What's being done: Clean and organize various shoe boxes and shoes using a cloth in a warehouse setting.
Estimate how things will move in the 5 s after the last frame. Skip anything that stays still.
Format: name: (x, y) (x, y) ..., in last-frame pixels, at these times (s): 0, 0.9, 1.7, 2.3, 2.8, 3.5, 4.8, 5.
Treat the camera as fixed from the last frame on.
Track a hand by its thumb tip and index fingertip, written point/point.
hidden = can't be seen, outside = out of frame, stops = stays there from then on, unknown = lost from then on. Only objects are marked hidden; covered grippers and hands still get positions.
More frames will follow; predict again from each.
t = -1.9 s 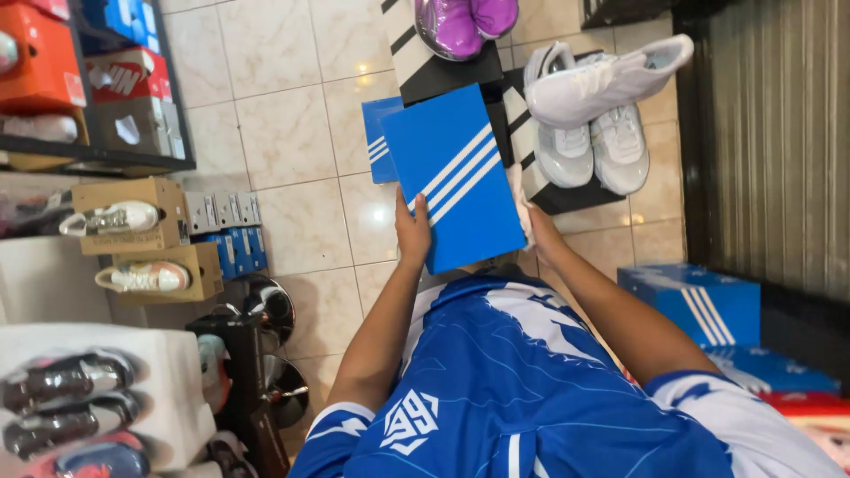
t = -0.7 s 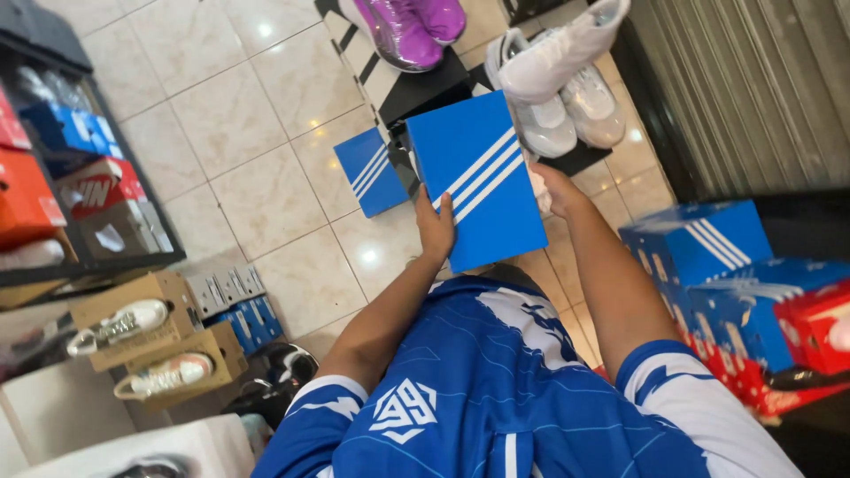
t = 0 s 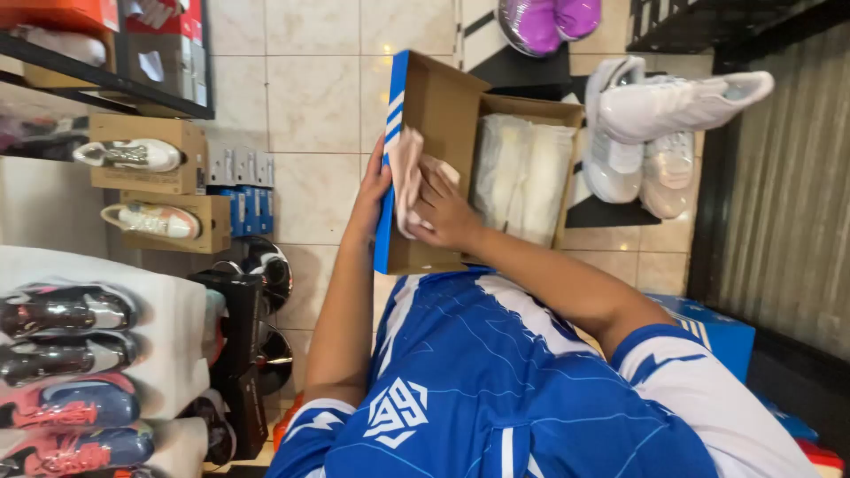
blue Adidas shoe box: (481, 173) (478, 179) (498, 183) (498, 182) (502, 181) (573, 256) (668, 338) (670, 334)
pale pink cloth: (412, 179) (405, 169) (529, 214) (608, 317) (555, 292) (545, 376) (659, 360) (661, 356)
left hand: (385, 166)/(381, 137) (372, 159)/(371, 136) (419, 163)/(430, 134) (501, 182)/(463, 165) (485, 186)/(458, 166) (594, 278)/(587, 226) (732, 343)/(719, 324) (735, 342)/(719, 326)
right hand: (409, 226)/(410, 196) (395, 210)/(396, 184) (552, 240)/(562, 209) (623, 318)/(632, 314) (556, 256)/(561, 253) (541, 373)/(567, 338) (679, 381)/(659, 369) (683, 383)/(658, 369)

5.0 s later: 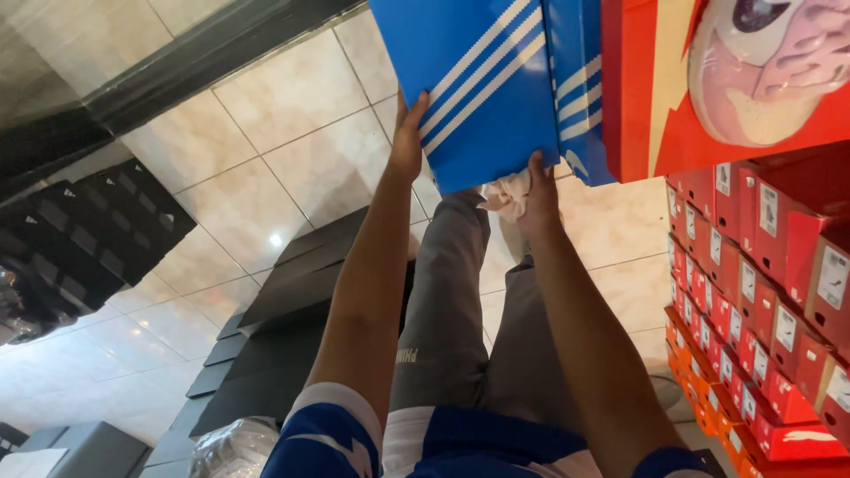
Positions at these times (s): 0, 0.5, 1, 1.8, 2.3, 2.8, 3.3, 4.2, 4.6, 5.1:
blue Adidas shoe box: (475, 82) outside stops
blue Adidas shoe box: (365, 405) (365, 405) (365, 405) (365, 405) (365, 405) (347, 378) (349, 371) outside outside outside
pale pink cloth: (506, 195) (519, 213) (563, 366) outside (417, 435) (402, 335) (394, 353) outside outside outside
left hand: (425, 98)/(414, 74) (393, 150)/(381, 121) (546, 344)/(537, 331) outside (415, 437)/(413, 428) (359, 368)/(350, 366) (349, 377)/(341, 378) outside outside outside
right hand: (546, 153)/(540, 143) (540, 197)/(528, 191) (546, 371)/(559, 336) outside (401, 439)/(405, 416) (392, 333)/(400, 331) (378, 345)/(390, 346) outside outside outside

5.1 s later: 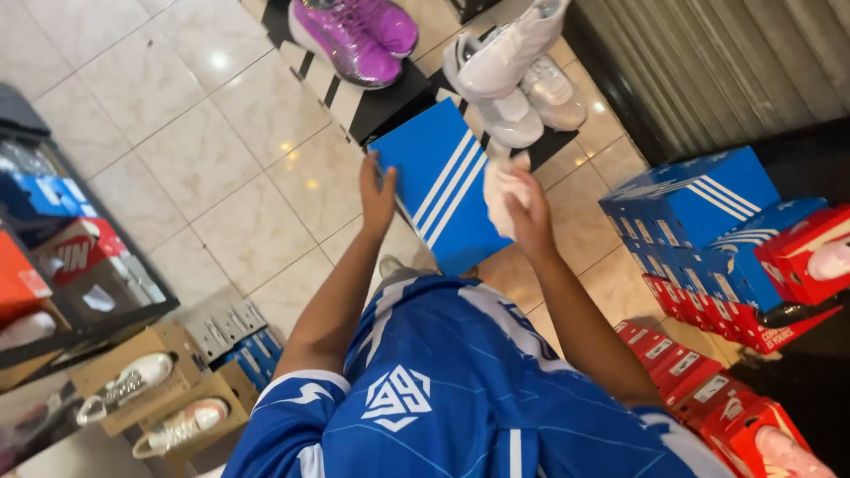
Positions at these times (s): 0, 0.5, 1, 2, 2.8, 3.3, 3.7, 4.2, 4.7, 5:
pale pink cloth: (505, 194) (437, 191) (428, 199) (373, 130) (460, 106) (529, 222) (486, 257) (457, 285) (405, 229) (369, 163)
left hand: (393, 168)/(373, 151) (401, 190)/(382, 173) (394, 192)/(377, 178) (398, 182)/(376, 175) (404, 179)/(380, 174) (403, 177)/(380, 171) (406, 173)/(382, 166) (442, 251)/(423, 213) (389, 226)/(380, 208) (372, 161)/(364, 151)
right hand: (498, 200)/(508, 175) (445, 237)/(430, 209) (449, 231)/(425, 210) (374, 142)/(378, 129) (454, 108)/(461, 101) (522, 207)/(525, 209) (497, 238)/(487, 239) (469, 275)/(468, 275) (475, 220)/(490, 155) (473, 224)/(488, 156)

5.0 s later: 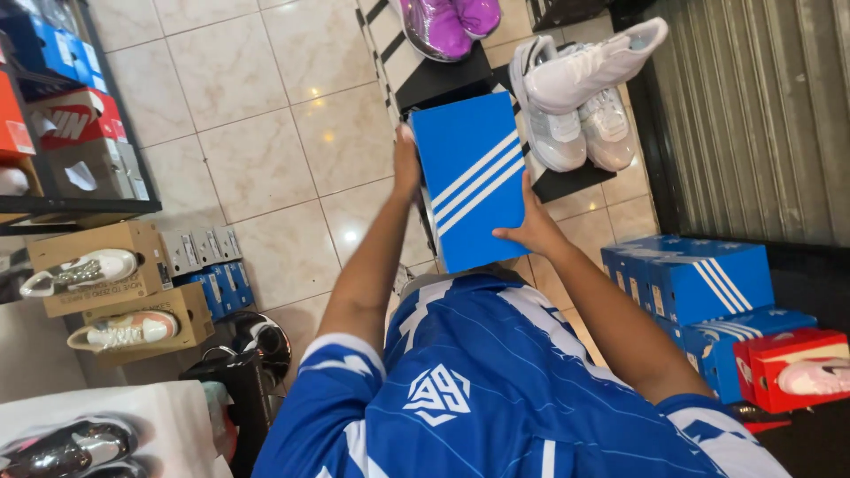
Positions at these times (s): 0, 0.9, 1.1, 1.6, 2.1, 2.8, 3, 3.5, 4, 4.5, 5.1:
blue Adidas shoe box: (471, 181) (474, 193) (478, 193) (482, 215) (461, 234) (421, 204) (416, 197) (403, 199) (410, 200) (498, 180) (471, 187)
pale pink cloth: (405, 134) (426, 246) (445, 224) (439, 219) (427, 197) (374, 166) (349, 161) (361, 218) (365, 222) (613, 273) (536, 254)
left hand: (410, 133)/(404, 120) (436, 223)/(426, 207) (436, 202)/(428, 185) (433, 242)/(421, 189) (395, 267)/(403, 200) (333, 211)/(320, 188) (332, 210)/(319, 187) (325, 212)/(316, 188) (341, 208)/(326, 187) (480, 184)/(460, 159) (435, 196)/(412, 192)
right hand: (488, 230)/(526, 168) (505, 221)/(522, 185) (506, 218)/(522, 191) (450, 286)/(467, 201) (429, 206)/(426, 179) (379, 179)/(370, 152) (348, 189)/(338, 159) (365, 238)/(355, 212) (365, 227)/(362, 207) (576, 247)/(571, 245) (505, 222)/(507, 202)

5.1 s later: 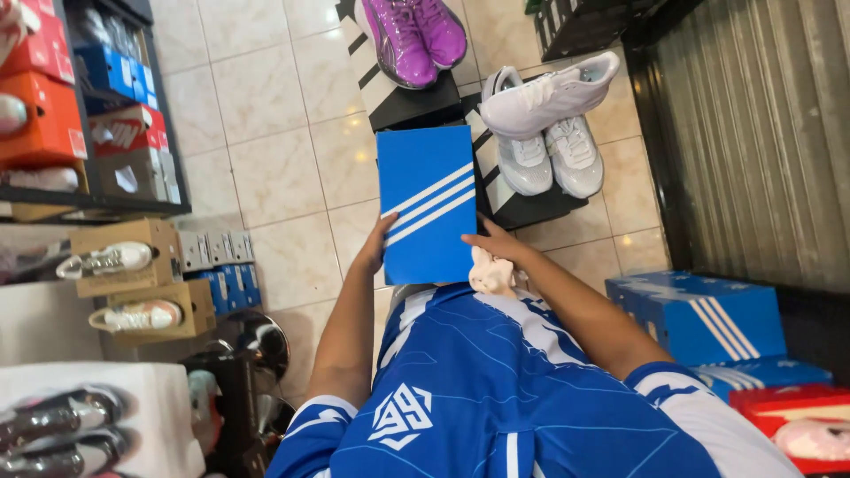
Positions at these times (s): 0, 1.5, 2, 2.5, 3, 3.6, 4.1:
blue Adidas shoe box: (428, 204) (761, 363) (740, 342) (782, 349) stops
pale pink cloth: (490, 274) (637, 431) (635, 360) (678, 346) (672, 367) (671, 408) (635, 386)
left hand: (397, 211)/(384, 207) (716, 333)/(682, 306) (709, 319)/(695, 306) (763, 329)/(736, 310) (700, 303)/(690, 297) (683, 406)/(692, 384) (648, 381)/(665, 376)
right hand: (457, 239)/(470, 221) (685, 416)/(681, 412) (666, 366)/(645, 364) (708, 368)/(688, 364) (705, 378)/(685, 370) (690, 413)/(702, 399) (650, 384)/(658, 378)

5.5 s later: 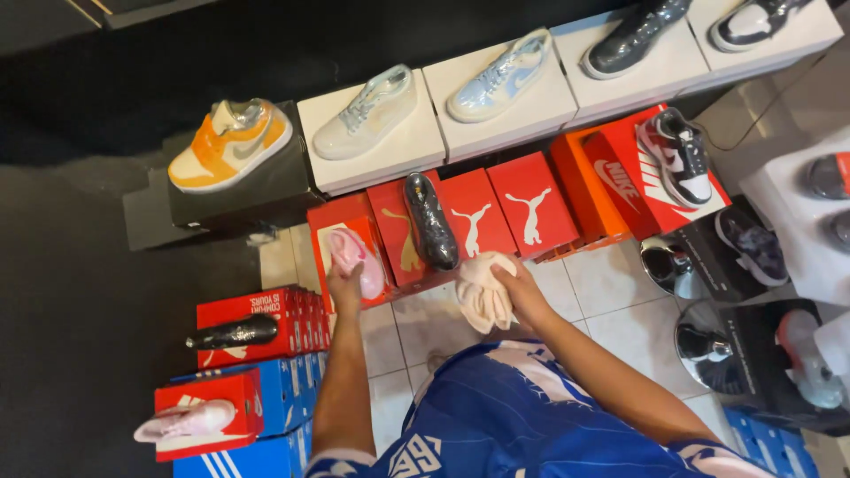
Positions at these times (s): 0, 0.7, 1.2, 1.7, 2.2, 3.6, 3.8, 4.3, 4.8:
pale pink cloth: (485, 291) (575, 214) (565, 251) (546, 254) (583, 223) (646, 209) (644, 192) (635, 210) (538, 217)
pink plastic-wrapped sneaker: (356, 262) (549, 271) (541, 224) (523, 231) (545, 241) (600, 256) (621, 244) (631, 251) (560, 272)
left hand: (364, 264)/(350, 262) (546, 277)/(521, 239) (536, 259)/(510, 227) (504, 253)/(514, 230) (499, 245)/(530, 243) (571, 254)/(571, 243) (583, 238)/(561, 225) (598, 242)/(575, 222) (540, 253)/(511, 236)
right hand: (493, 266)/(492, 253) (580, 250)/(568, 213) (572, 283)/(576, 242) (552, 288)/(560, 246) (573, 278)/(603, 235) (646, 232)/(654, 205) (659, 203)/(655, 178) (655, 231)/(645, 207) (536, 241)/(538, 215)

